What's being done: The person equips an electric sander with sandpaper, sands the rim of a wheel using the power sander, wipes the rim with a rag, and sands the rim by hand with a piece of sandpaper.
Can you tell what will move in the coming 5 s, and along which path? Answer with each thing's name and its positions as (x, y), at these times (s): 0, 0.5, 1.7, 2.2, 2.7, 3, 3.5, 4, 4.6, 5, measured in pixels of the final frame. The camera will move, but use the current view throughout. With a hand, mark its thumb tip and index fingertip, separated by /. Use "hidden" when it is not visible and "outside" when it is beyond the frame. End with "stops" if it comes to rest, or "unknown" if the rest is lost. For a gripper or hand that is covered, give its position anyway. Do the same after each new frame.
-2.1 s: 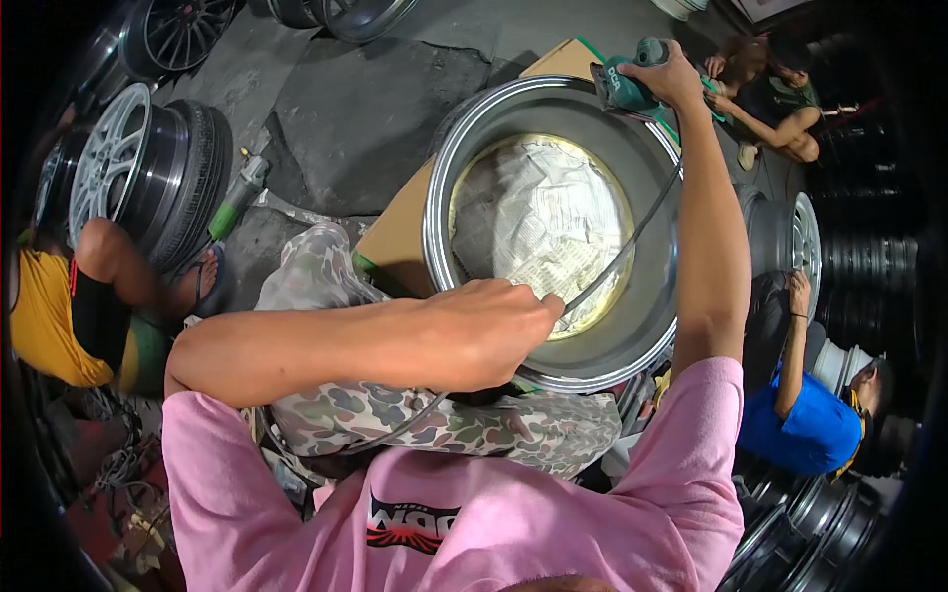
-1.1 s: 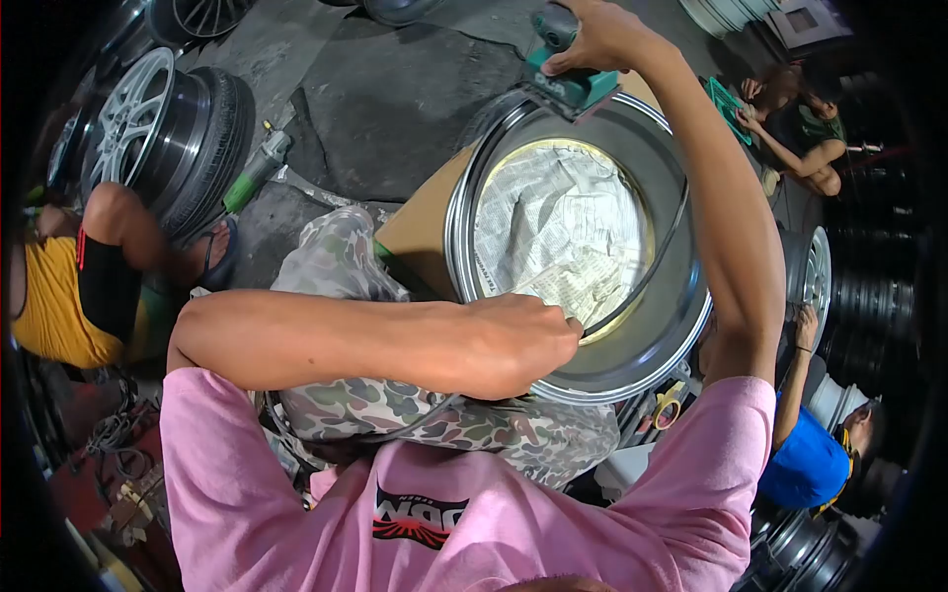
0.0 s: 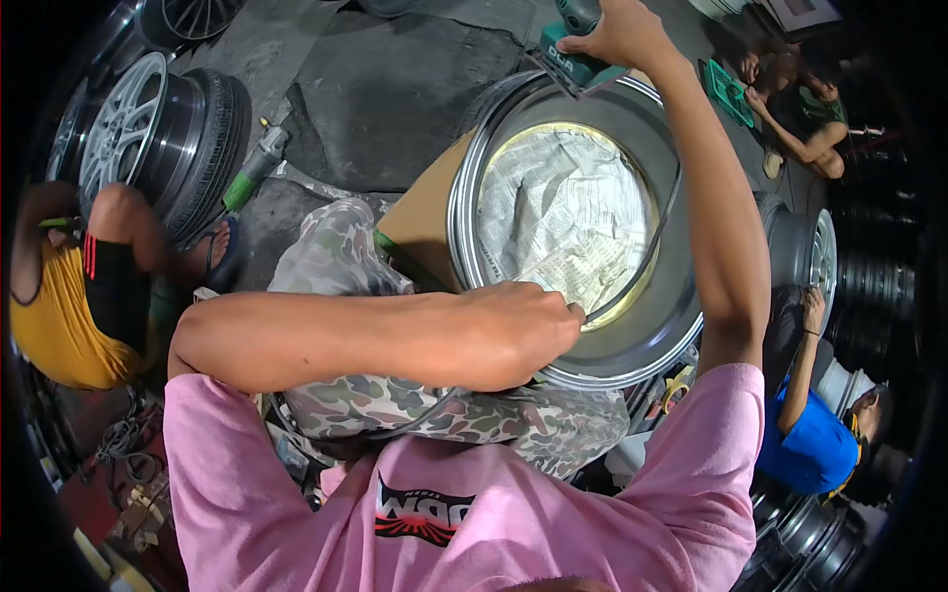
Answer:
teal and gray corded electric sander: (576, 47) (547, 67) (498, 157) (611, 407) (520, 359) (588, 394) (523, 292) (625, 66) (468, 174) (623, 71)
left hand: (516, 340)/(549, 320) (527, 356)/(536, 340) (574, 43)/(536, 70) (671, 406)/(647, 389) (503, 379)/(508, 358) (622, 448)/(615, 438) (571, 219)/(550, 222) (629, 78)/(563, 64) (504, 454)/(482, 434) (553, 452)/(528, 446)
right hand: (559, 46)/outside (545, 62)/outside (517, 128)/(520, 111) (593, 410)/(603, 383) (488, 362)/(486, 343) (574, 419)/(578, 405) (515, 288)/(524, 265) (617, 45)/(653, 6) (475, 198)/(435, 119) (618, 53)/(664, 21)

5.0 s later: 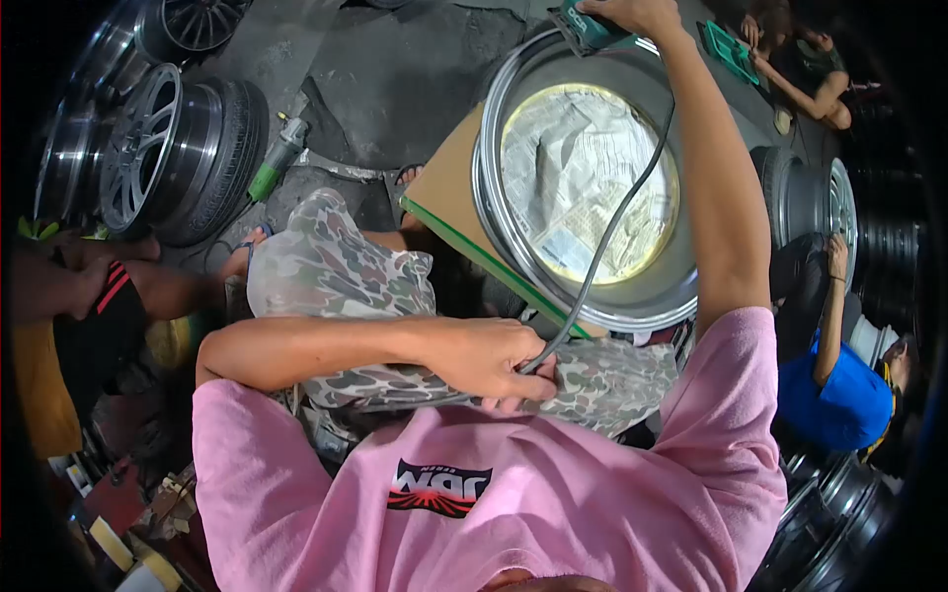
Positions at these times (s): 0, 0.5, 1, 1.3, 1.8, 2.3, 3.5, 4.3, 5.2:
teal and gray corded electric sander: (590, 22) (505, 250) (647, 371) (688, 375) (733, 331) (754, 321) (749, 306) (652, 393) (745, 309)
left hand: (548, 405)/(522, 401) (495, 461)/(456, 448) (472, 481)/(446, 457) (487, 502)/(465, 473) (544, 462)/(511, 446) (546, 465)/(515, 452) (525, 470)/(496, 456) (493, 484)/(464, 476) (548, 477)/(519, 453)
right hand: (579, 6)/outside (508, 277)/(515, 202) (623, 386)/(684, 361) (668, 388)/(728, 362) (729, 338)/(774, 305) (741, 331)/(790, 314) (753, 313)/(784, 304) (628, 411)/(691, 386) (747, 306)/(788, 310)

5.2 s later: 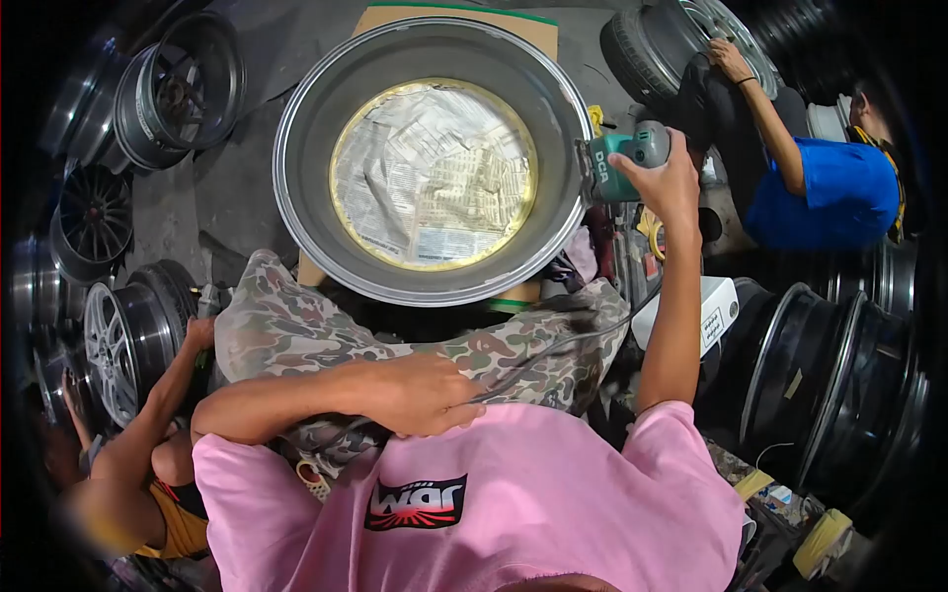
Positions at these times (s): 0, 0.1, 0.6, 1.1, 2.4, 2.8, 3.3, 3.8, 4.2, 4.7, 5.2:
teal and gray corded electric sander: (619, 163) (618, 139) (521, 17) (524, 26) (515, 23) (360, 29) (372, 13) outside (487, 13) (279, 73) hidden
left hand: (482, 414)/(457, 408) (480, 406)/(455, 399) (448, 304)/(425, 315) (409, 311)/(388, 318) (405, 321)/(386, 321) (412, 315)/(389, 313) (413, 322)/(389, 316) (410, 340)/(391, 342) (397, 347)/(380, 342) (406, 331)/(384, 325) unknown
right hand: (614, 159)/(665, 131) (612, 132)/(660, 107) (504, 6)/outside (510, 24)/outside (495, 11)/outside (353, 22)/outside (353, 6)/outside outside (466, 4)/outside (274, 72)/(271, 24) unknown

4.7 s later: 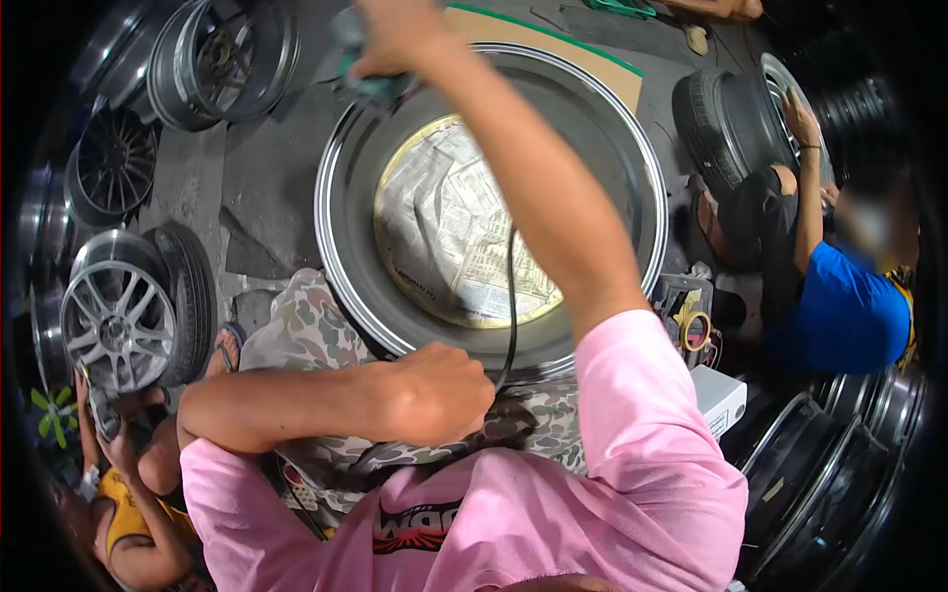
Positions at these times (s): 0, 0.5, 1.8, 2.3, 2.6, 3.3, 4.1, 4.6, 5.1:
teal and gray corded electric sander: (369, 67) hidden (688, 264) (690, 235) (694, 200) (686, 250) (616, 403) (673, 166) (684, 277)

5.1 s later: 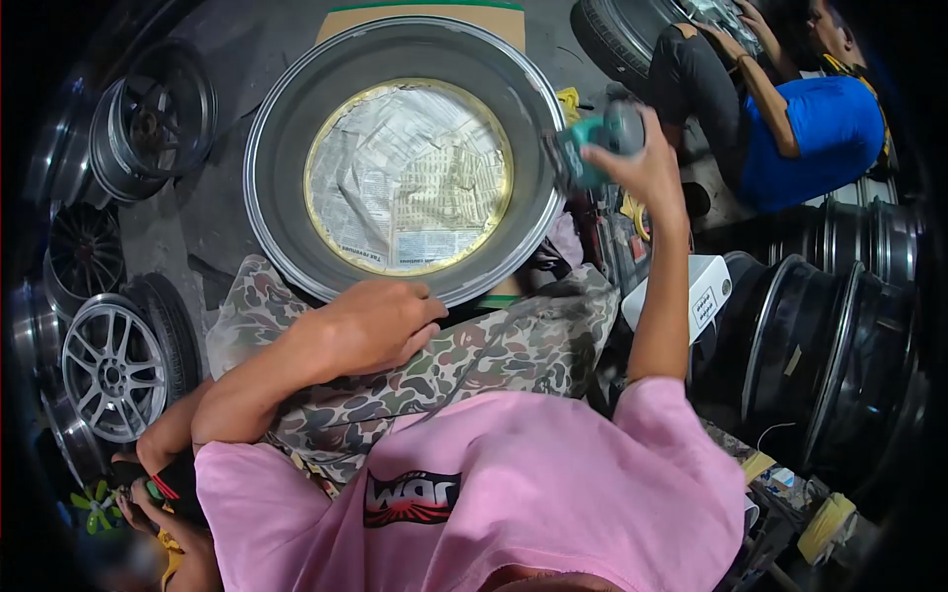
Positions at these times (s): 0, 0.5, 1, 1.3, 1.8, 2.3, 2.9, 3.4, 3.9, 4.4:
teal and gray corded electric sander: (595, 148) (582, 145) (569, 114) (534, 235) (497, 288) (425, 320) (391, 322) (437, 320) (402, 326) (400, 334)
left hand: (432, 331)/(429, 322) (431, 353)/(428, 340) (420, 393)/(421, 385) (416, 412)/(421, 405) (406, 420)/(413, 410) (401, 426)/(411, 415) (394, 439)/(404, 423) (397, 436)/(404, 422) (402, 435)/(408, 427) (400, 438)/(408, 429)
right hand: (586, 150)/(626, 105) (578, 147)/(611, 95) (560, 119)/(596, 71) (533, 245)/(551, 178) (508, 311)/(500, 242) (446, 342)/(409, 282) (416, 341)/(381, 280) (465, 344)/(431, 296) (443, 354)/(390, 319) (446, 357)/(384, 339)

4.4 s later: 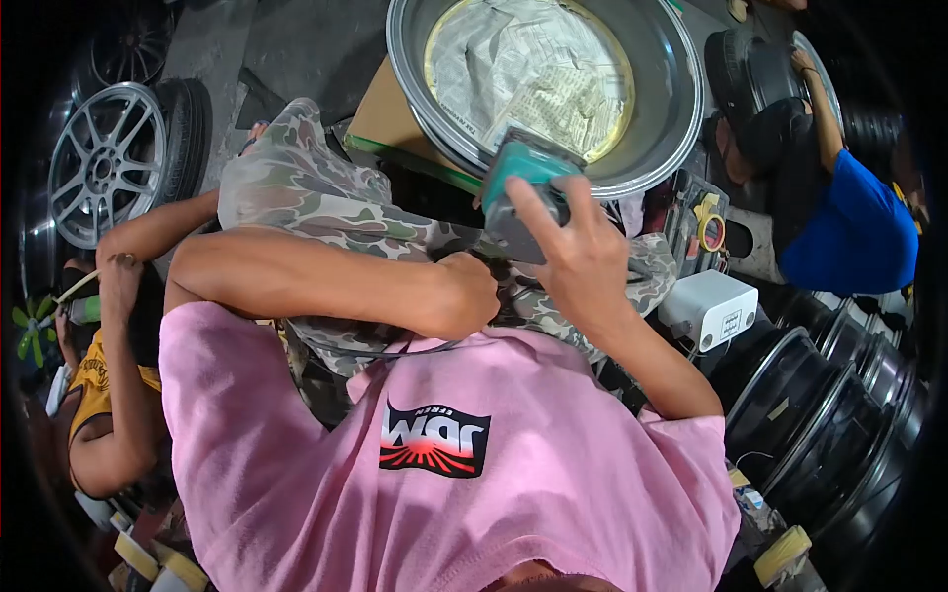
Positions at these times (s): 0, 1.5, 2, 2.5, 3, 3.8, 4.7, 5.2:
teal and gray corded electric sander: (530, 194) (549, 207) (557, 214) (533, 204) (532, 202) (532, 205) (552, 216) (462, 131)
left hand: (439, 318)/(449, 312) (546, 281)/(506, 265) (559, 297)/(514, 283) (537, 289)/(496, 278) (532, 291)/(493, 281) (538, 289)/(493, 275) (568, 280)/(518, 259) (468, 102)/(431, 117)
right hand: (556, 242)/(523, 188) (559, 251)/(528, 236) (567, 263)/(537, 248) (541, 262)/(518, 244) (533, 270)/(516, 248) (551, 256)/(513, 244) (577, 242)/(536, 223) (476, 157)/(452, 87)

